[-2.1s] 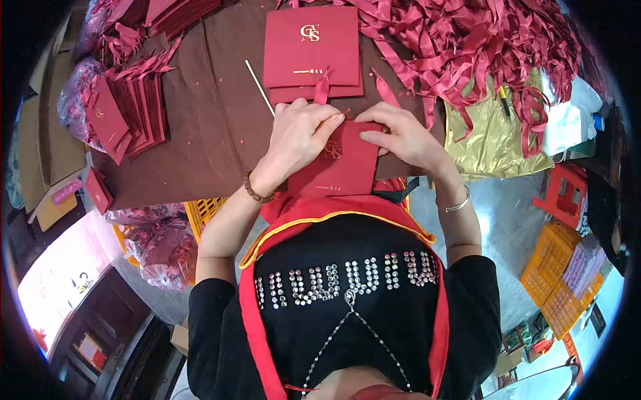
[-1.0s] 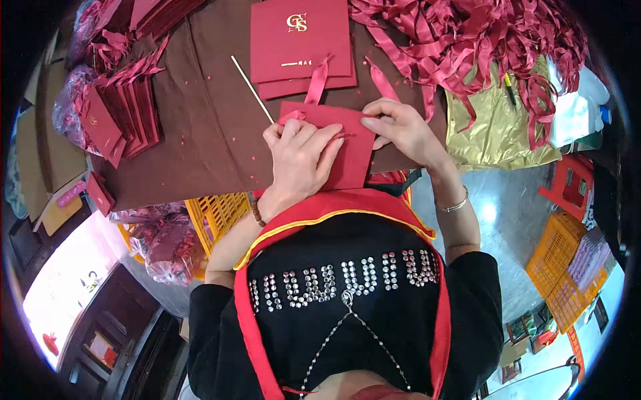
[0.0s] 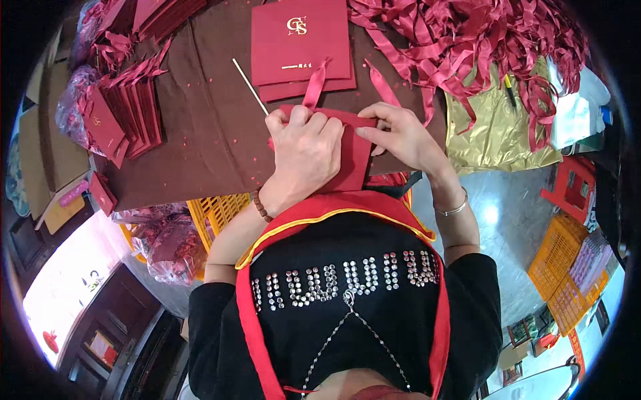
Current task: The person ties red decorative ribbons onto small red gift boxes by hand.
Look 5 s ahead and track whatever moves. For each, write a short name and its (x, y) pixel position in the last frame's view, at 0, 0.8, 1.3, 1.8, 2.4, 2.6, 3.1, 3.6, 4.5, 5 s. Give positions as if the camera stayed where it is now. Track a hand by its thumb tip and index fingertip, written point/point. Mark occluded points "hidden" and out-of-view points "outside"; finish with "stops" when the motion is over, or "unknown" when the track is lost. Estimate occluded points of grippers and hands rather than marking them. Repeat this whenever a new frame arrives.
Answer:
red paper gift bag with gold logo: (329, 149) (326, 151) (325, 151) (317, 167) (312, 168) (305, 171) (296, 173) (307, 159) (307, 155) (300, 159)
red satin ribbon: (311, 100) (307, 102) (306, 104) (339, 164) (324, 171) (316, 171) (310, 157) (325, 125) (308, 128) (319, 110)
left hand: (335, 131)/(332, 134) (337, 139)/(332, 139) (341, 137)/(336, 134) (321, 122)/(319, 121) (333, 135)/(324, 135) (335, 107)/(329, 112) (406, 54)/(410, 64) (302, 147)/(304, 138) (291, 141)/(289, 132) (308, 149)/(310, 142)
right hand: (361, 133)/(360, 126) (356, 134)/(355, 125) (357, 136)/(356, 127) (351, 153)/(350, 135) (350, 154)/(348, 142) (347, 161)/(343, 151) (336, 162)/(337, 154) (337, 140)/(336, 131) (329, 137)/(330, 128) (328, 138)/(328, 133)

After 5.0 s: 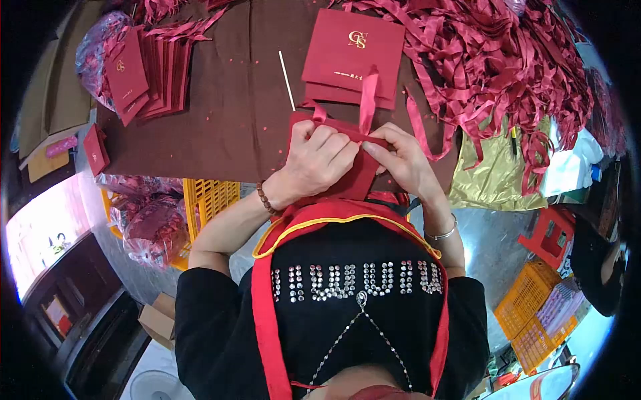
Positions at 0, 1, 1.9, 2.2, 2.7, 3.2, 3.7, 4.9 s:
red paper gift bag with gold logo: (335, 160) (328, 166) (340, 155) (339, 164) (283, 120) (361, 148) (361, 150) (354, 162)
red satin ribbon: (365, 120) (335, 149) (348, 129) (348, 142) (281, 70) (344, 90) (346, 91) (346, 102)
red satin ribbon: (421, 134) (421, 134) (421, 134) (421, 134) (421, 134) (421, 134) (424, 137) (322, 166)
left hand: (344, 153)/(351, 147) (312, 111)/(304, 112) (324, 142)/(327, 103) (318, 152)/(323, 116) (257, 97)/(255, 66) (367, 163)/(376, 140) (349, 167)/(357, 157) (312, 136)/(311, 134)
right hand: (367, 147)/(365, 143) (364, 150)/(363, 146) (376, 125)/(379, 117) (383, 120)/(377, 117) (423, 109)/(419, 95) (403, 141)/(405, 119) (428, 145)/(434, 135) (355, 127)/(356, 119)

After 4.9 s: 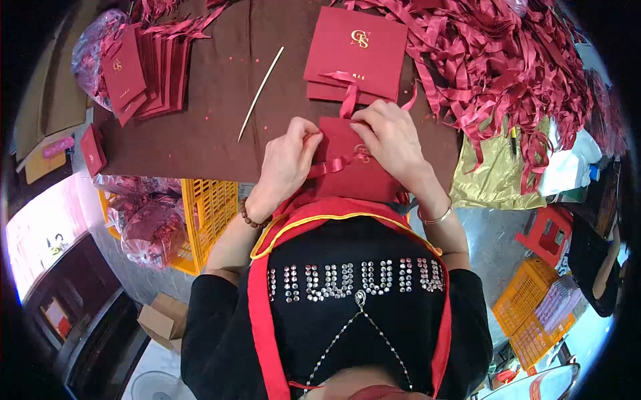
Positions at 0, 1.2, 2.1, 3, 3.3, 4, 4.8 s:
red paper gift bag with gold logo: (357, 162) (364, 166) (368, 170) (366, 174) (365, 172) (360, 171) (355, 156)
red satin ribbon: (349, 102) (357, 104) (362, 108) (364, 107) (377, 111) (366, 101) (366, 97)
red satin ribbon: (325, 167) (351, 168) (304, 155) (304, 165) (304, 167) (351, 164) (326, 163)
left hand: (315, 136)/(313, 134) (344, 133)/(343, 130) (349, 144)/(352, 138) (346, 128)/(346, 126) (349, 139)/(353, 136) (352, 90)/(351, 100) (318, 176)/(312, 160)
right hand: (357, 127)/(358, 119) (363, 127)/(355, 124) (365, 135)/(354, 130) (363, 148)/(365, 133) (363, 153)/(365, 137) (362, 158)/(351, 142) (355, 126)/(350, 112)

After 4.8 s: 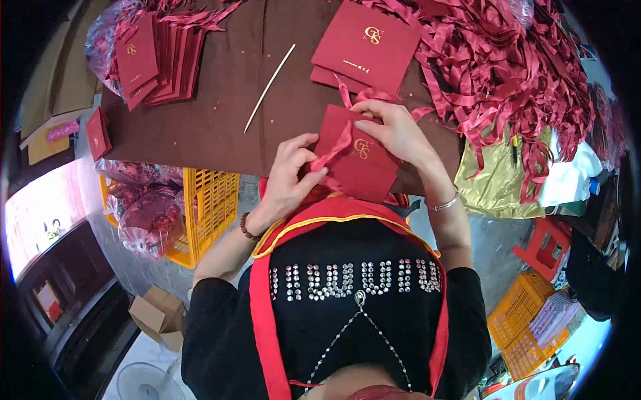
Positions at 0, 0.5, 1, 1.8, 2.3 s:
red satin ribbon: (373, 97) (371, 96) (369, 96) (376, 96) (413, 116)
red satin ribbon: (330, 155) (299, 184) (353, 131) (409, 155) (391, 155)
left hand: (321, 171)/(316, 155) (306, 199)/(306, 174) (381, 216)/(402, 205) (358, 136)/(371, 125) (355, 129)/(353, 119)
right hand: (360, 124)/(355, 110) (347, 152)/(339, 134) (361, 171)/(348, 151) (453, 161)/(432, 146) (431, 167)/(414, 159)

